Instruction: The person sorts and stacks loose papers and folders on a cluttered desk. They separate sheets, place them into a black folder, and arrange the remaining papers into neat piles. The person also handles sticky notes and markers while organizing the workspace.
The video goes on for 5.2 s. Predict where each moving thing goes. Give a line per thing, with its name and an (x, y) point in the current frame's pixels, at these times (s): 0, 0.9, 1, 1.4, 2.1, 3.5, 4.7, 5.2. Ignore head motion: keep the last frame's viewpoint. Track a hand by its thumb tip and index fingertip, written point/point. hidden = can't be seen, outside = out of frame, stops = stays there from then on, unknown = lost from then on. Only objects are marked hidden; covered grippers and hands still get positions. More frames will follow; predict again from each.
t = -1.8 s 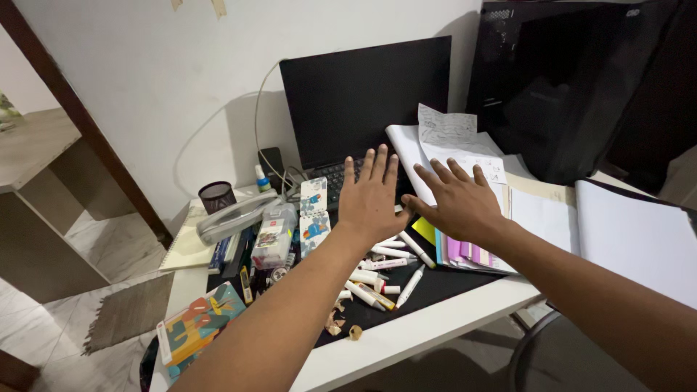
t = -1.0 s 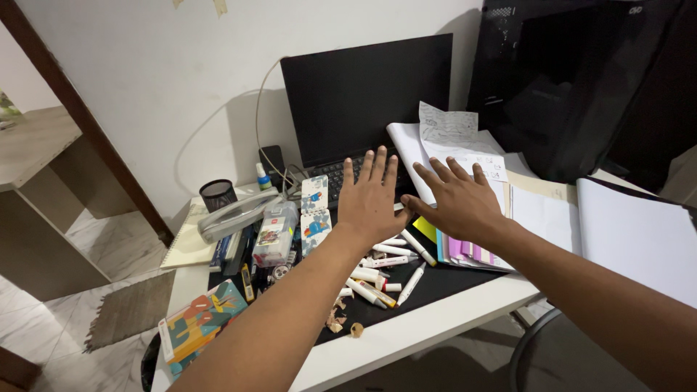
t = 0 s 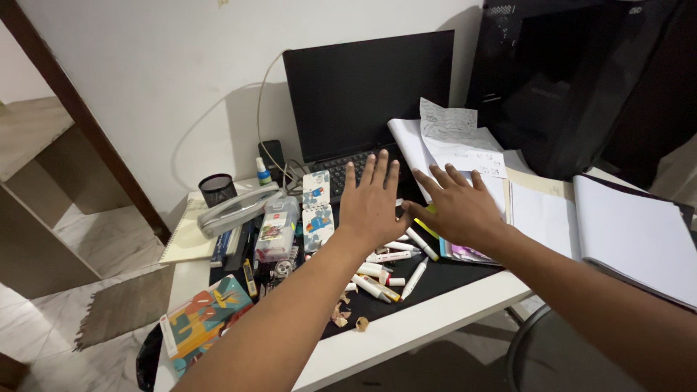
creased sheet with pencil sketches: (458, 138) (458, 138) (458, 138) (458, 138) (458, 138) (451, 135) (449, 183) (455, 188)
left hand: (409, 209)/(392, 160) (399, 273)/(394, 225) (402, 278)/(396, 248) (407, 263)/(403, 254) (427, 199)/(423, 196) (440, 165)/(440, 167) (431, 202)/(421, 179) (419, 206)/(412, 200)
right hand: (407, 209)/(419, 172) (401, 266)/(410, 222) (404, 273)/(410, 230) (416, 264)/(420, 237) (452, 198)/(446, 185) (452, 192)/(451, 173) (473, 181)/(490, 189) (478, 189)/(477, 195)

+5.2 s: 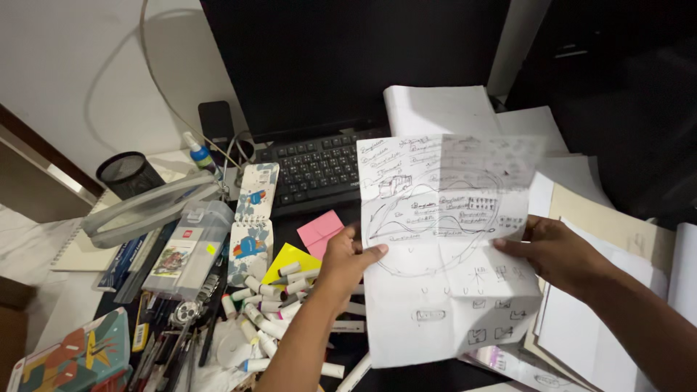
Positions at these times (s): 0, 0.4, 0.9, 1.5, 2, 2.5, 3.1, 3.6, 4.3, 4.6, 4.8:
creased sheet with pencil sketches: (446, 246) (461, 288) (427, 252) (414, 218) (508, 254) (624, 306) (633, 289) (651, 289) (650, 300) (598, 281) (558, 263)
cream folder with small white sheets: (604, 294) (604, 294) (604, 294) (604, 294) (604, 294) (604, 294) (604, 294) (604, 294) (620, 283) (573, 261) (536, 243)
left hand: (382, 253)/(378, 233) (380, 215)/(386, 240) (403, 228)/(398, 221) (394, 233)/(385, 180) (483, 257)/(485, 201) (586, 301)/(561, 265) (598, 288)/(583, 248) (639, 295)/(585, 239) (598, 286)/(577, 251) (547, 267)/(522, 229) (510, 256)/(493, 227)
right hand: (496, 238)/(495, 241) (498, 227)/(488, 236) (469, 223)/(487, 198) (436, 240)/(452, 244) (591, 245)/(588, 267) (665, 303)/(696, 314) (650, 300)/(682, 285) (625, 315)/(640, 275) (621, 317)/(654, 283) (622, 283)/(668, 283) (609, 268)/(620, 266)

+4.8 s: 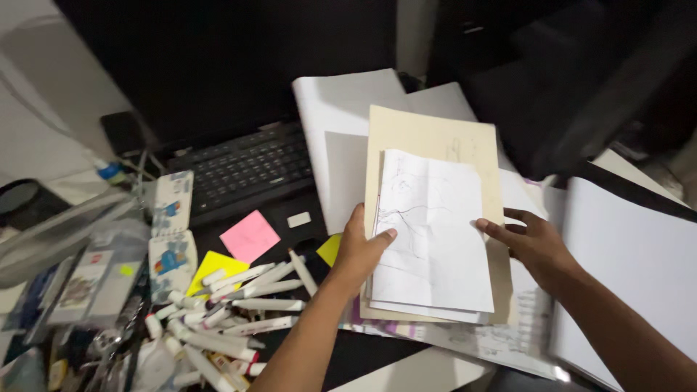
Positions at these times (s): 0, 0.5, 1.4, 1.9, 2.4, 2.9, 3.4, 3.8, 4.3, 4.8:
creased sheet with pencil sketches: (431, 231) (341, 193) (301, 220) (265, 322) (215, 310) (200, 315) (170, 313) (227, 305) (359, 271) (362, 278)
cream folder with small white sheets: (433, 212) (353, 152) (332, 161) (291, 282) (233, 270) (215, 275) (195, 267) (252, 266) (379, 240) (377, 248)
folded white paper bundle: (521, 198) (521, 198) (521, 198) (521, 198) (521, 198) (472, 198) (396, 235) (390, 230) (385, 238) (382, 244)
left hand: (393, 232)/(381, 207) (295, 215)/(284, 182) (275, 248)/(278, 241) (238, 322)/(246, 306) (193, 319)/(198, 301) (172, 327)/(178, 308) (143, 327)/(150, 301) (197, 318)/(198, 291) (319, 264)/(295, 251) (326, 268)/(302, 249)
right hand: (479, 225)/(497, 220) (389, 204)/(402, 188) (356, 249)/(375, 241) (307, 320)/(331, 308) (360, 266)/(371, 268) (417, 255)/(434, 248) (318, 318)/(343, 289) (350, 251)/(347, 269) (408, 248)/(426, 241) (416, 238)/(434, 246)

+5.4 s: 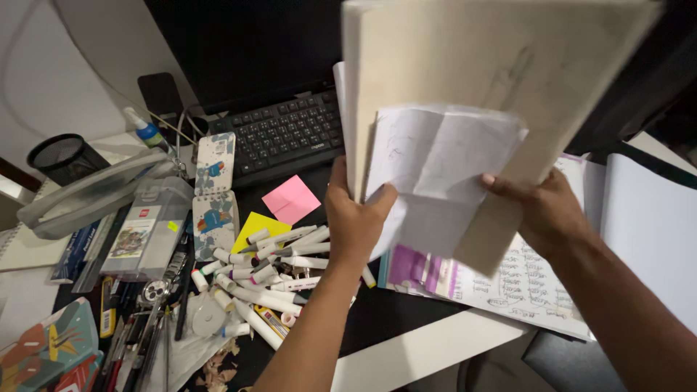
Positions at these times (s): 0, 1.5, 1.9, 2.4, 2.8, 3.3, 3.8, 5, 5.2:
creased sheet with pencil sketches: (438, 180) (302, 271) (249, 277) (263, 279) (266, 275) (329, 256) hidden hidden hidden
cream folder with small white sheets: (463, 120) (305, 233) (254, 235) (271, 240) (272, 237) (341, 224) hidden hidden hidden
folded white paper bundle: (457, 120) (296, 237) (241, 240) (256, 245) (260, 242) (334, 227) hidden hidden hidden
folded white lined paper bundle: (342, 93) (342, 93) (404, 141) (404, 139) (398, 136) (519, 111) (426, 224) (448, 173) (465, 96)
left hand: (387, 183)/(374, 162) (259, 258)/(236, 231) (206, 269)/(184, 247) (216, 270)/(197, 244) (220, 268)/(200, 244) (292, 240)/(275, 216) (379, 228)/(361, 206) (395, 201)/(379, 161) (382, 155)/(363, 115)
right hand: (491, 183)/(497, 166) (388, 226)/(400, 233) (431, 177)/(486, 164) (429, 177)/(472, 171) (433, 177)/(456, 174) (541, 151)/(541, 165) (473, 240)/(485, 249) (482, 196)/(501, 176) (494, 158)/(490, 152)

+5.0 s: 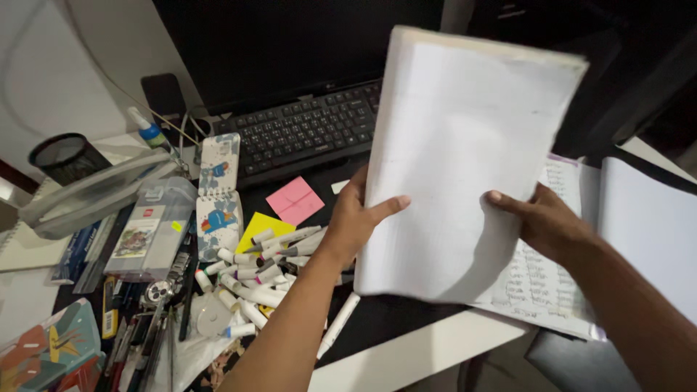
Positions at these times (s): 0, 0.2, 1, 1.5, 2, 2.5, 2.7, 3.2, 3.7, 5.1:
folded white lined paper bundle: (457, 174) (474, 102) (435, 124) (351, 195) (302, 266) (302, 272) (309, 251) (321, 231) (316, 228) (311, 227)
thick folded white paper bundle: (653, 240) (653, 240) (653, 240) (653, 240) (653, 240) (653, 240) (653, 240) (653, 240) (653, 240) (629, 236)
left hand: (406, 202)/(389, 163) (394, 157)/(375, 119) (385, 173)/(373, 162) (312, 193)/(297, 189) (248, 267)/(250, 290) (254, 272)/(248, 286) (272, 245)/(253, 271) (303, 244)/(256, 191) (370, 301)/(345, 225) (373, 280)/(363, 247)
right hand: (488, 197)/(505, 179) (500, 160)/(496, 155) (456, 188)/(464, 185) (394, 213)/(418, 203) (348, 289)/(369, 267) (354, 279)/(379, 247) (355, 271)/(377, 246) (355, 252)/(371, 234) (365, 254)/(377, 229) (592, 259)/(603, 238)

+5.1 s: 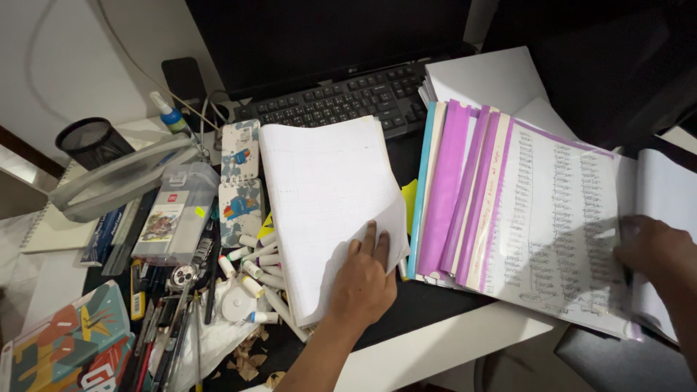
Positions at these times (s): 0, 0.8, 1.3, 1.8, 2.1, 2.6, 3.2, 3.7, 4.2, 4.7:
thick folded white paper bundle: (667, 229) (532, 227) (523, 225) (491, 237) (476, 247) (521, 158) (330, 221) (326, 223) (333, 214) (318, 214)
left hand: (391, 268)/(380, 235) (387, 268)/(380, 235) (388, 267)/(377, 235) (386, 269)/(378, 236) (385, 268)/(377, 236) (382, 268)/(375, 238) (396, 285)/(398, 265) (409, 298)/(390, 279) (346, 211)/(330, 229) (308, 202)/(275, 218)
right hand: (621, 251)/(635, 229) (464, 242)/(467, 194) (541, 233)/(593, 250) (529, 226)/(560, 242) (508, 226)/(526, 241) (560, 146)/(564, 138) (390, 174)/(404, 170) (396, 212)/(398, 183) (397, 213)/(398, 200) (393, 214)/(401, 197)

